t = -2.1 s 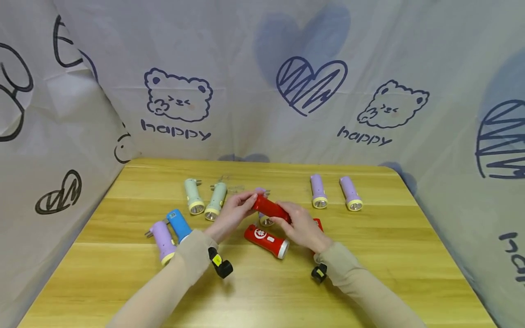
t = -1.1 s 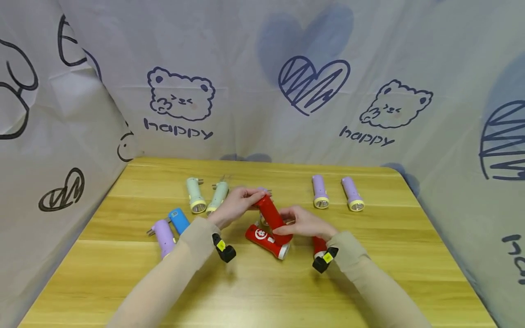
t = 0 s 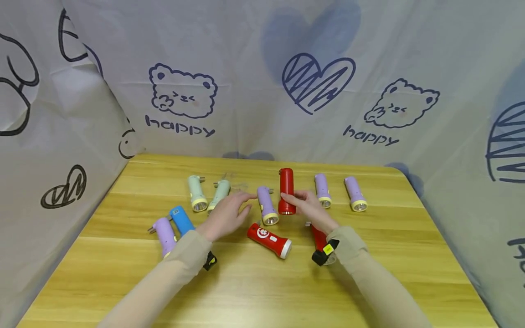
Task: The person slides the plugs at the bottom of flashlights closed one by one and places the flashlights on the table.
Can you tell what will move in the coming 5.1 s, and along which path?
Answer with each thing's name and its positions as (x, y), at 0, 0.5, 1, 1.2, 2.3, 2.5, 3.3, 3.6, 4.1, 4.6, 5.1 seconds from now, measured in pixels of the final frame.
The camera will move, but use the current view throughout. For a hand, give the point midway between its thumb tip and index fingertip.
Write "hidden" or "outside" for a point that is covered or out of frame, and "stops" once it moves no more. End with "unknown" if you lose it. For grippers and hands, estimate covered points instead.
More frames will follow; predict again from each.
left hand: (253, 199) (252, 202) (251, 200) (251, 200) (252, 200) (252, 201) (238, 203) stops
right hand: (279, 194) (282, 190) (282, 192) (282, 191) (284, 196) (284, 196) (262, 195) (261, 200) (259, 208) (260, 211) (264, 210)

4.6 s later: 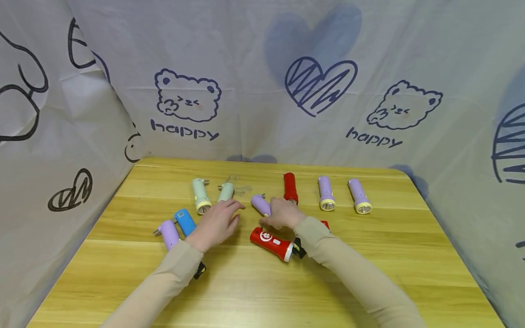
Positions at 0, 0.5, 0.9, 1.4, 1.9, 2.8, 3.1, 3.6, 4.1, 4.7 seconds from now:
purple flashlight: (267, 210) (270, 209) (270, 209) (271, 204) stops
left hand: (243, 209) (243, 209) (243, 205) (246, 192) (257, 191) (263, 194) stops
right hand: (264, 213) (267, 212) (267, 210) (268, 206) (271, 205) stops

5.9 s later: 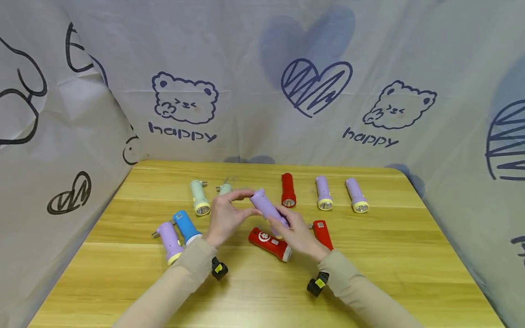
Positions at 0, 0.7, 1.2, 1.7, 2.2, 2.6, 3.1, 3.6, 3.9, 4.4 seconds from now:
purple flashlight: (270, 210) (272, 210) (273, 210) (270, 212) (267, 214) (260, 210) (253, 193) (251, 186) (253, 187) (255, 190)
left hand: (257, 200) (253, 194) (256, 194) (252, 194) (251, 194) (240, 190) (232, 199) (228, 204) stops
right hand: (266, 211) (268, 211) (270, 210) (268, 215) (266, 219) (257, 214) (250, 198) (247, 189) (249, 191) (252, 192)

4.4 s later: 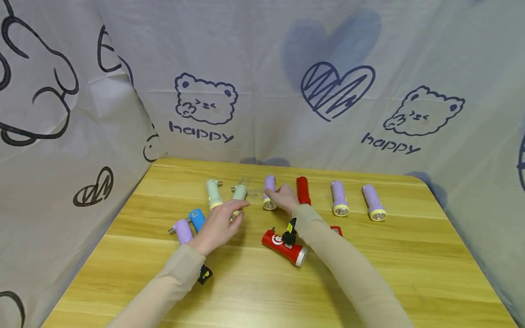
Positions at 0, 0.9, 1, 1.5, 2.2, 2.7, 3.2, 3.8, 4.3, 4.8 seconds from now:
pale green flashlight: (239, 199) (239, 199) (239, 199) (239, 199) (239, 199) (239, 199) (243, 202) (245, 200) (249, 201) (249, 201)
left hand: (246, 206) (251, 207) (251, 207) (251, 207) (246, 204) (239, 200) (239, 192) (242, 201) (246, 206) (246, 207)
right hand: (267, 194) (268, 200) (268, 200) (269, 199) (269, 199) (273, 199) (283, 185) (289, 196) stops

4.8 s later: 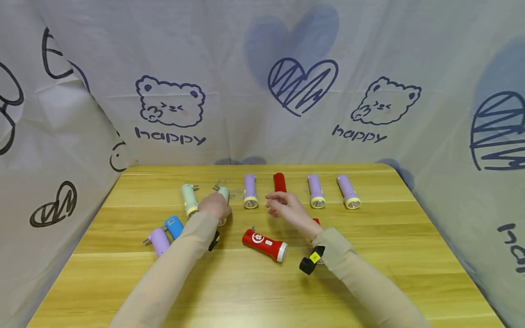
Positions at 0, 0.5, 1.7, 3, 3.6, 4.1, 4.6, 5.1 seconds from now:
pale green flashlight: (222, 203) (221, 201) (233, 198) (242, 208) stops
left hand: (224, 209) (226, 205) (238, 201) (246, 209) stops
right hand: (266, 197) (266, 197) (262, 192) (248, 197) (250, 196) stops

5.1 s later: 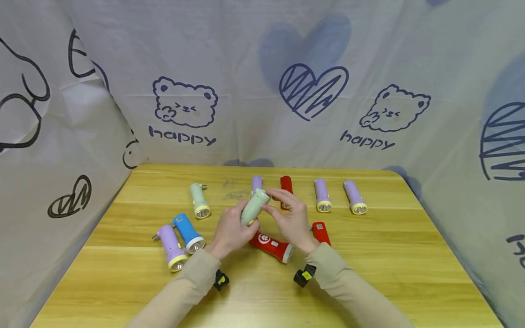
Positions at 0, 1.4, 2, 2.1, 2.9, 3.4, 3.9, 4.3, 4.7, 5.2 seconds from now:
pale green flashlight: (253, 208) (260, 210) (262, 217) (262, 218) (263, 218) (265, 216) (256, 201) (234, 178) (231, 183) (231, 189)
left hand: (255, 211) (263, 213) (266, 216) (266, 216) (268, 217) (263, 217) (250, 202) (234, 180) (231, 182) (231, 187)
right hand: (261, 197) (269, 197) (271, 197) (270, 197) (272, 196) (276, 194) (287, 198) (297, 204) (298, 208) (300, 210)

